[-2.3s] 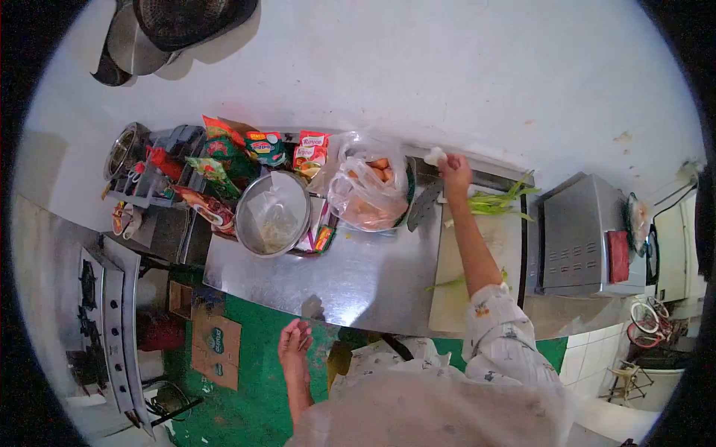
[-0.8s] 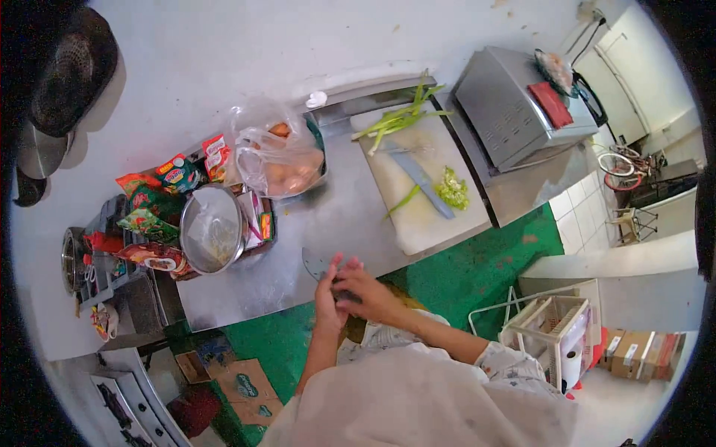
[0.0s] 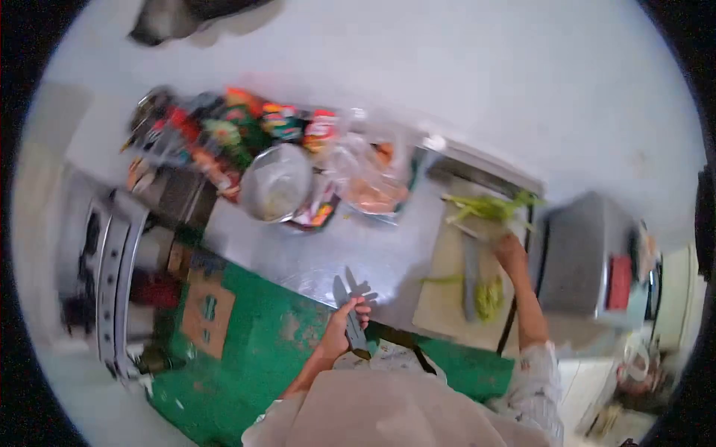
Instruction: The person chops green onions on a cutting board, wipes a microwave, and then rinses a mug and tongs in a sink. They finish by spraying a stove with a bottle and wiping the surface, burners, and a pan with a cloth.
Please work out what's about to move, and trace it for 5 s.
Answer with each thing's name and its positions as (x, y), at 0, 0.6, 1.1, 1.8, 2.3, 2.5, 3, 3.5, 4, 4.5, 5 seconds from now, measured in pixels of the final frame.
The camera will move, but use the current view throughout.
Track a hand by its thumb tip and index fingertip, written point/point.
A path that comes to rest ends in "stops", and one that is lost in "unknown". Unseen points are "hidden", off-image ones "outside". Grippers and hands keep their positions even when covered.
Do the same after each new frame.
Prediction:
gray knife sheaths: (351, 313) (249, 321) (159, 332) (135, 279) (130, 266) (126, 262) (131, 285) (135, 257) (197, 279) (322, 318) (408, 278)
clear-handled scissors: (479, 232) (271, 308) (114, 196) (149, 129) (136, 133) (141, 134) (151, 131) (130, 137) hidden hidden hidden
left hand: (350, 296)/(359, 295) (230, 310)/(242, 306) (144, 319)/(150, 315) (123, 266)/(129, 263) (119, 249)/(125, 248) (117, 247)/(123, 246) (120, 270)/(126, 268) (127, 242)/(130, 246) (182, 273)/(191, 281) (321, 305)/(329, 325) (425, 261)/(426, 271)
right hand: (496, 246)/(501, 236) (311, 298)/(313, 293) (118, 192)/(121, 186) (154, 125)/(156, 123) (145, 137)/(146, 131) (145, 138)/(145, 127) (152, 138)/(155, 125) (137, 232)/(136, 226) (201, 332)/(205, 327) (429, 359)/(434, 354) (468, 304)/(479, 299)

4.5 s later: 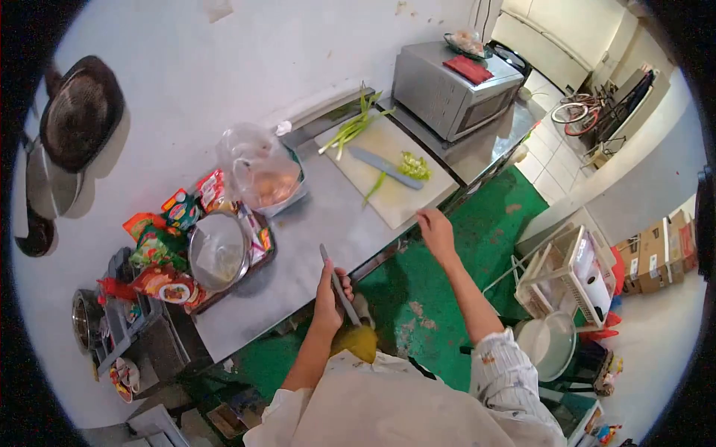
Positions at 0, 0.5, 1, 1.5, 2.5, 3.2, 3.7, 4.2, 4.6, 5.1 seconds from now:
gray knife sheaths: (339, 287) (360, 204) (385, 184) (389, 176) (437, 59) (449, 56) (466, 59) hidden hidden hidden
blue-gray kitchen knife: (386, 168) (382, 164) (411, 146) (376, 157) (378, 152) (378, 152) (378, 152) hidden hidden hidden
left hand: (322, 258)/(344, 270) (351, 188)/(358, 193) (377, 173)/(374, 173) (384, 170)/(378, 173) (427, 50)/(425, 51) (442, 51)/(431, 45) (445, 46)/(439, 42) (559, 311)/(556, 329) outside outside
right hand: (422, 214)/(420, 210) (405, 180)/(406, 170) (436, 160)/(431, 147) (406, 145)/(395, 138) (460, 69)/(454, 59) (461, 66)/(459, 57) (479, 77)/(487, 68) (538, 301)/(551, 296) outside (347, 441)/(342, 437)

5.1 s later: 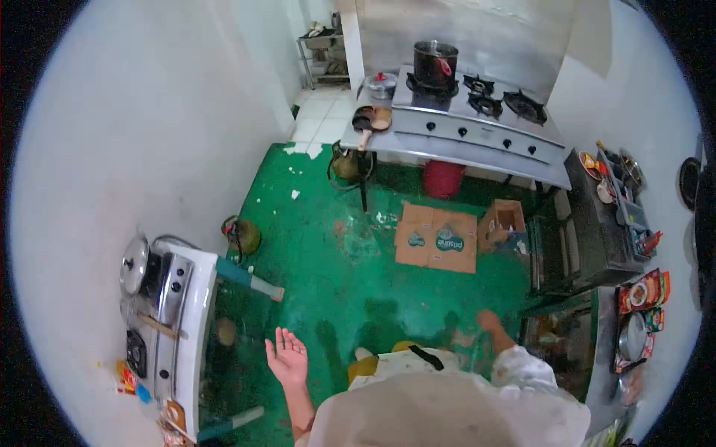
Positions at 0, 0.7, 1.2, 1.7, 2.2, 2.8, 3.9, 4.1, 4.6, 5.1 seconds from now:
left hand: (265, 337)/(276, 326) (269, 177)/(277, 176) (229, 148)/(236, 147) (278, 69)/(284, 70) (289, 54)/(293, 55) (329, 30)/(332, 32) (346, 31)/(347, 33) (351, 29)/(352, 32) (334, 46)/(333, 50) (317, 70)/(314, 74)
right hand: (475, 317)/(477, 315) (397, 268)/(398, 264) (285, 134)/(285, 134) (328, 89)/(330, 90) (311, 42)/(311, 43) (352, 47)/(354, 48) (341, 37)/(344, 37) (337, 41)/(340, 42) (310, 55)/(312, 57) (273, 91)/(271, 95)

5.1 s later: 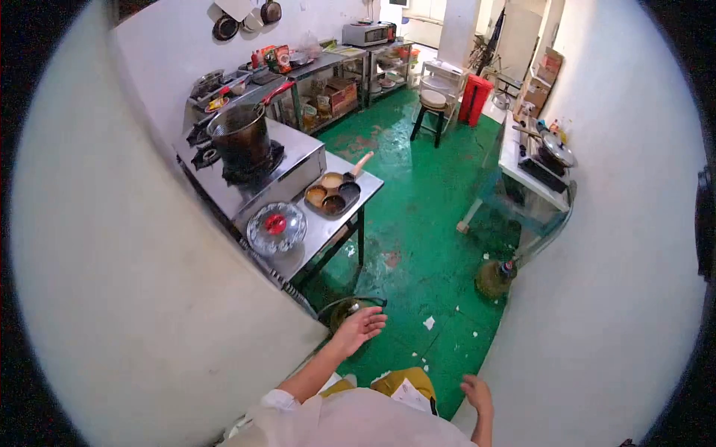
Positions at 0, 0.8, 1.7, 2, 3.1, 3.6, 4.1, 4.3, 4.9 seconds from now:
clear spray bottle: hidden hidden hidden hidden (527, 116) (527, 116) (531, 118) (528, 120) (500, 100)
left hand: (368, 307)/(379, 307) (403, 158)/(406, 159) (361, 75)/(363, 75) (345, 66)/(346, 67) (435, 62)/(437, 64) (482, 80)/(483, 82) (521, 113)/(521, 116) (521, 120)/(523, 122) (514, 118)/(517, 122)
right hand: (462, 383)/(466, 375) (443, 166)/(439, 161) (396, 72)/(393, 70) (382, 71)/(379, 71) (448, 80)/(452, 82) (504, 90)/(509, 91) (528, 108)/(537, 114) (529, 112)/(536, 115) (508, 93)/(508, 98)

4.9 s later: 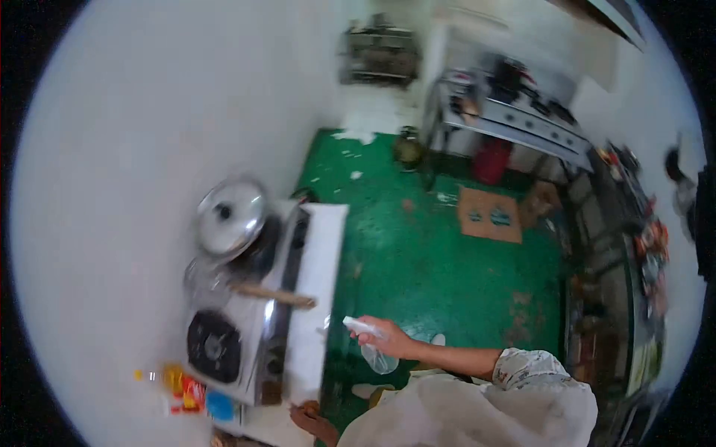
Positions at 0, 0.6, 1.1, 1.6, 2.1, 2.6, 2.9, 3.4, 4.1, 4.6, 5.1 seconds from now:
clear spray bottle: (375, 348) (560, 244) (577, 168) (570, 144) (578, 147) (587, 151) (590, 149) (589, 129) (567, 103) (565, 106) (558, 101)
orange-brown cleaning cloth: (309, 410) (494, 229) (529, 166) (548, 155) (551, 146) (553, 137) (551, 137) (553, 146) (558, 142) (555, 140) (549, 147)
left hand: (309, 404)/(297, 400) (502, 203)/(496, 203) (534, 146)/(532, 150) (547, 137)/(547, 140) (549, 129)/(550, 132) (552, 122)/(552, 125) (551, 122)/(550, 126) (550, 130)/(549, 133) (552, 129)/(551, 131) (548, 126)/(548, 129) (543, 133)/(543, 137)
right hand: (358, 335)/(353, 326) (582, 217)/(572, 216) (588, 144)/(584, 147) (571, 121)/(567, 127) (579, 127)/(576, 131) (589, 131)/(588, 137) (591, 128)/(589, 135) (586, 106)/(584, 113) (558, 83)/(559, 88) (555, 87)/(557, 94) (549, 81)/(549, 88)

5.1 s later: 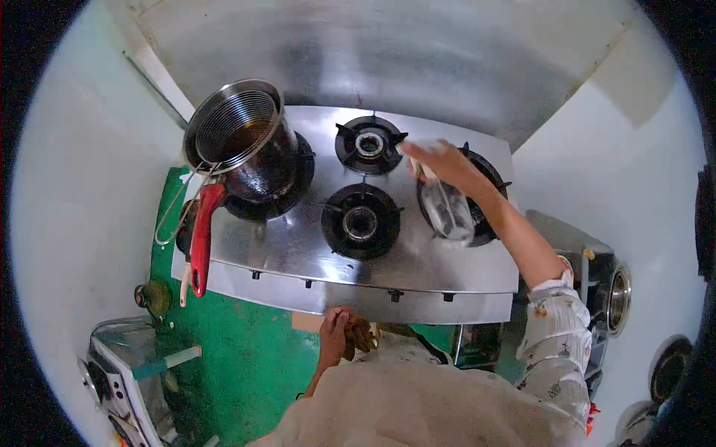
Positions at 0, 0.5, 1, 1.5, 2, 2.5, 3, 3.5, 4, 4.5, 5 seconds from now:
clear spray bottle: (444, 203) (385, 173) (381, 237) (292, 284) (332, 320) (451, 362) (536, 381) (551, 407) stops
orange-brown cleaning cloth: (358, 333) (334, 338) (330, 338) (301, 346) (300, 344) (337, 340) (401, 349) (462, 351) (495, 350) (497, 282) (425, 274)
left hand: (341, 311)/(347, 311) (313, 318)/(320, 316) (312, 314)/(319, 313) (283, 325)/(291, 323) (285, 322)/(290, 321) (329, 314)/(332, 315) (400, 346)/(403, 321) (461, 345)/(468, 329) (503, 336)/(504, 323) (444, 303)/(441, 290) (390, 311)/(390, 305)
right hand: (403, 147)/(412, 164) (330, 123)/(353, 137) (314, 202)/(338, 207) (239, 242)/(259, 254) (294, 287)/(306, 291) (463, 319)/(461, 320) (547, 380)/(557, 383) (564, 404)/(567, 414) (506, 350)/(509, 341) (515, 260)/(533, 246) (392, 276)/(408, 248)

